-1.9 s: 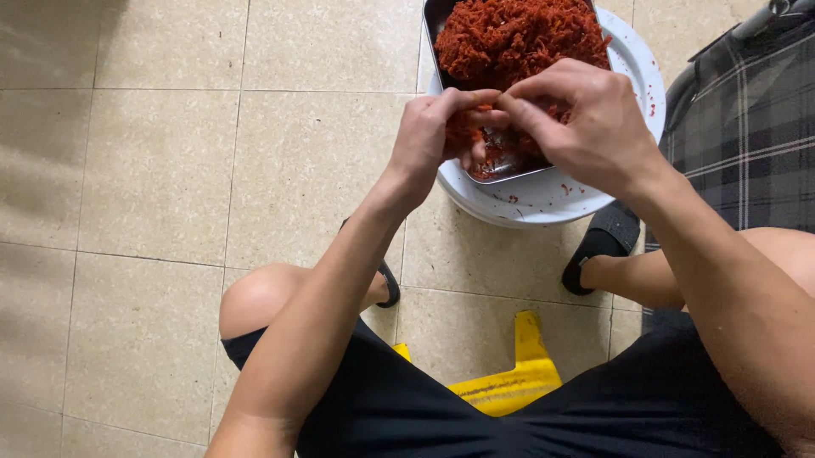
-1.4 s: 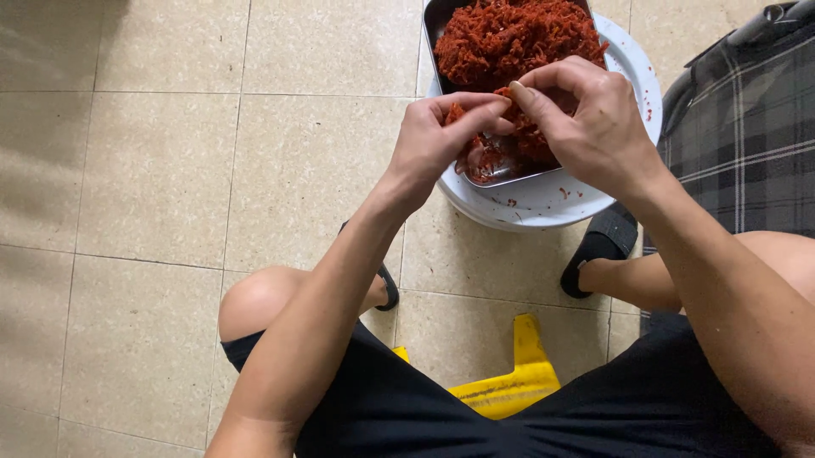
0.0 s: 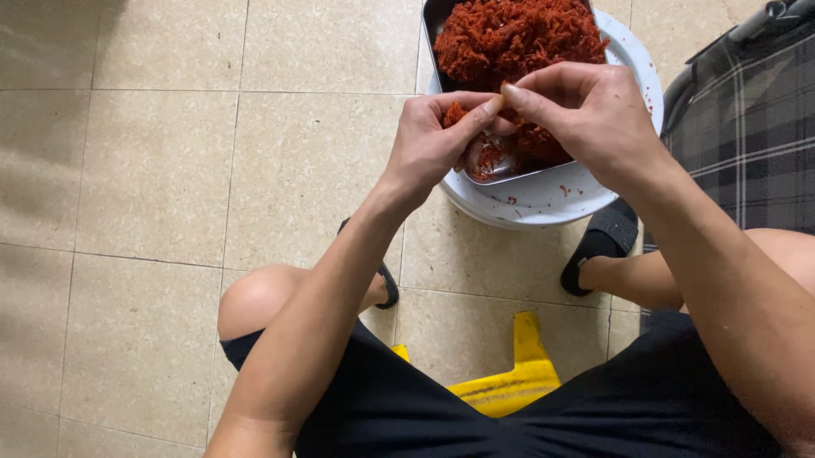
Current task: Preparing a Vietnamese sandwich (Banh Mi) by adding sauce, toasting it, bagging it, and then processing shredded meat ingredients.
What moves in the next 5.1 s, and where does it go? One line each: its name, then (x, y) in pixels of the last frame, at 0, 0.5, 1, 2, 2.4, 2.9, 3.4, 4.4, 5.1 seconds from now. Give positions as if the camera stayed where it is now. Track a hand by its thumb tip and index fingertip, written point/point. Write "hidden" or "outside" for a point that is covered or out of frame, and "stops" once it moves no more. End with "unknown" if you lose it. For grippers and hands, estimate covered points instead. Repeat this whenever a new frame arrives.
handful of red shredded meat: (463, 116) (464, 119) (453, 117) (478, 131) (486, 118) (482, 128) (471, 111) (478, 118) (444, 112)
left hand: (493, 104)/(504, 101) (494, 111)/(505, 108) (483, 113)/(487, 110) (475, 71)/(524, 102) (482, 67)/(516, 95) (477, 73)/(517, 95) (462, 66)/(502, 85) (512, 121)/(520, 116) (480, 118)/(487, 100)
right hand: (515, 98)/(513, 92) (511, 101)/(511, 106) (513, 102)/(517, 107) (496, 120)/(503, 116) (503, 94)/(509, 102) (497, 108)/(499, 99) (536, 60)/(538, 74) (553, 120)/(546, 107) (494, 98)/(490, 77)

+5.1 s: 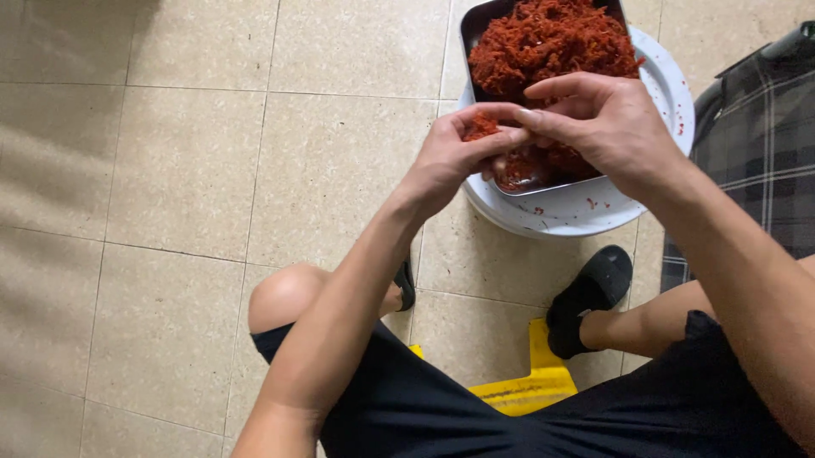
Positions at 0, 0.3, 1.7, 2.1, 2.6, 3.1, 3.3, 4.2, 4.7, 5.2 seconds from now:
handful of red shredded meat: (481, 129) (484, 132) (496, 126) (502, 129) (496, 129) (493, 129) (491, 122) (496, 127) (487, 127) (504, 135)
left hand: (517, 137)/(523, 118) (509, 141)/(515, 127) (525, 120)/(535, 118) (532, 128)/(540, 120) (526, 130)/(535, 123) (522, 123)/(532, 114) (517, 122)/(528, 115) (524, 122)/(528, 119) (519, 130)/(525, 130) (516, 142)/(530, 112)
right hand: (532, 118)/(527, 96) (555, 113)/(538, 101) (546, 116)/(544, 127) (552, 112)/(546, 120) (557, 106)/(559, 108) (543, 126)/(543, 118) (544, 123)/(546, 114) (545, 119)/(547, 112) (551, 115)/(552, 120) (541, 132)/(538, 135)

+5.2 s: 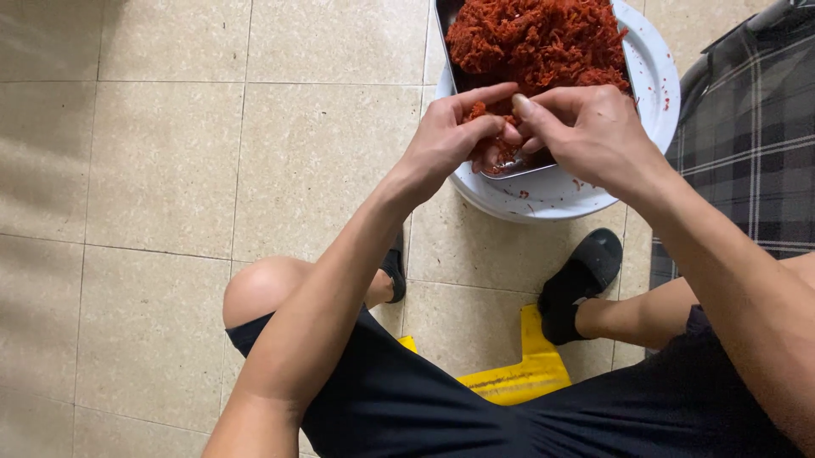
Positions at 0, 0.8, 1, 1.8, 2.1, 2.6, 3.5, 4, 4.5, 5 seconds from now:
handful of red shredded meat: (484, 116) (476, 107) (475, 107) (482, 107) (483, 105) (481, 108) (473, 104) (474, 109) (477, 114) (458, 106)
left hand: (495, 122)/(510, 91) (501, 106)/(508, 95) (501, 106)/(511, 96) (509, 105)/(522, 99) (509, 102)/(521, 96) (511, 108)/(520, 97) (500, 99)/(509, 97) (501, 103)/(509, 100) (507, 110)/(512, 103) (492, 99)/(497, 99)
right hand: (520, 110)/(518, 114) (528, 116)/(525, 102) (530, 100)/(524, 92) (533, 86)/(521, 87) (532, 85)/(526, 86) (529, 88)/(523, 100) (529, 97)/(528, 94) (522, 100)/(520, 99) (519, 97)/(514, 112) (537, 88)/(540, 72)

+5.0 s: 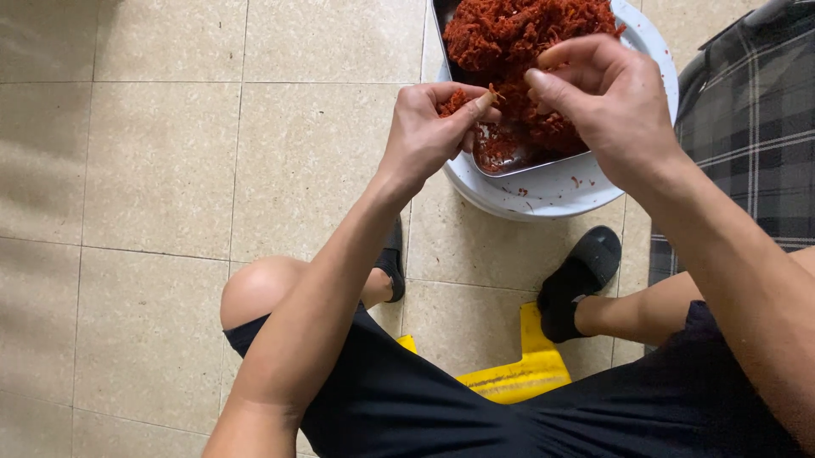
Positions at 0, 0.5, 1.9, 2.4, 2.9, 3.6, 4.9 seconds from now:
handful of red shredded meat: (455, 104) (472, 110) (466, 106) (473, 132) (475, 132) (475, 121) (474, 109)
left hand: (489, 97)/(494, 96) (500, 110)/(510, 104) (494, 105)/(500, 104) (493, 134)/(496, 140) (491, 94)/(505, 121) (467, 68)/(504, 94) (499, 107)/(508, 103)
right hand: (534, 86)/(536, 69) (514, 96)/(514, 99) (523, 89)/(518, 105) (525, 128)/(516, 114) (523, 106)/(519, 103) (510, 109)/(508, 113) (524, 97)/(519, 106)

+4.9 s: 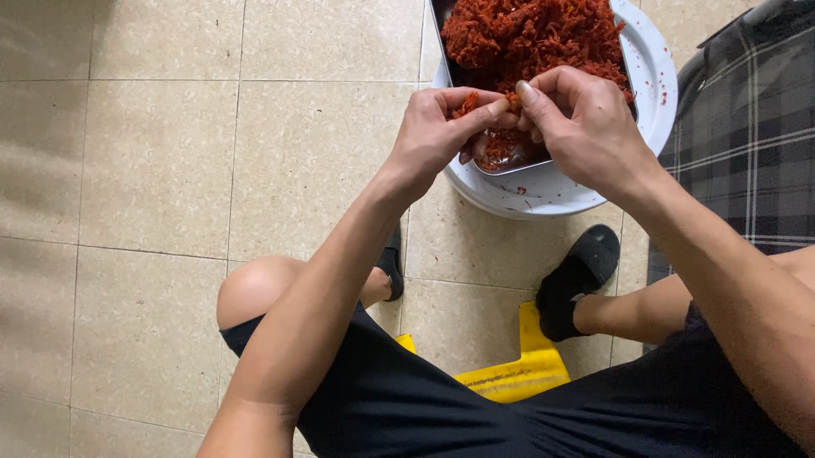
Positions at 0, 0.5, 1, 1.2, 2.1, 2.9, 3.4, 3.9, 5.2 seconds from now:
handful of red shredded meat: (474, 106) (475, 109) (457, 105) (466, 118) (482, 134) (488, 130) (476, 121) (482, 125) (477, 118)
left hand: (498, 104)/(508, 100) (498, 108)/(507, 108) (479, 100)/(488, 102) (485, 114)/(493, 124) (477, 67)/(515, 124) (488, 84)/(502, 130) (481, 76)/(507, 99) (486, 78)/(503, 113) (488, 72)/(515, 93)
right hand: (524, 94)/(519, 103) (519, 101)/(519, 109) (522, 120)/(523, 116) (523, 137)/(517, 118) (503, 110)/(501, 108) (508, 110)/(503, 104) (526, 97)/(523, 99) (515, 96)/(513, 103) (526, 84)/(536, 88)

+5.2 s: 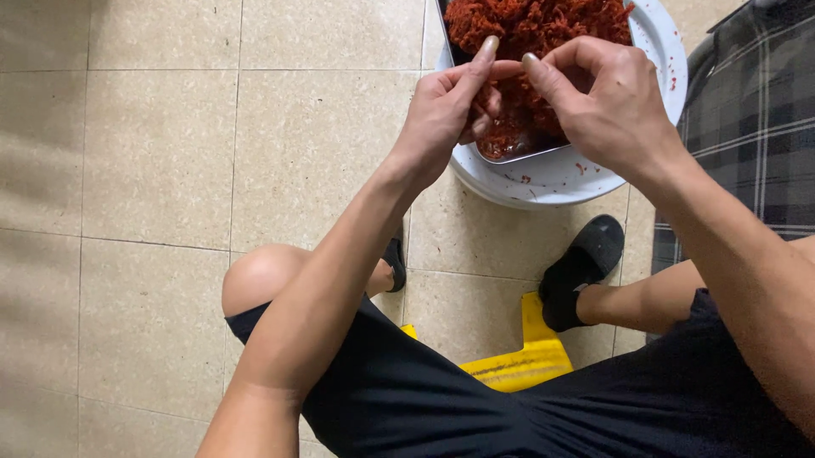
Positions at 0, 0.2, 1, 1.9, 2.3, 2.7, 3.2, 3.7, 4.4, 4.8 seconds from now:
handful of red shredded meat: (480, 104) (479, 116) (477, 116) (520, 71) (490, 62) (513, 80) (509, 76) (520, 88) (504, 77) (516, 82)
left hand: (492, 56)/(519, 78) (503, 69)/(519, 91) (493, 65)/(512, 94) (505, 60)/(522, 69) (474, 50)/(490, 60) (499, 67)/(514, 79) (494, 54)/(507, 74) (524, 90)/(532, 87) (504, 80)/(515, 76) (513, 85)/(520, 87)
right hand: (531, 69)/(540, 73) (530, 75)/(540, 79) (529, 103)/(534, 96) (546, 51)/(543, 69) (548, 56)/(546, 66) (529, 72)/(519, 81) (547, 54)/(549, 66) (556, 44)/(541, 64) (549, 61)/(545, 58) (537, 70)/(535, 67)

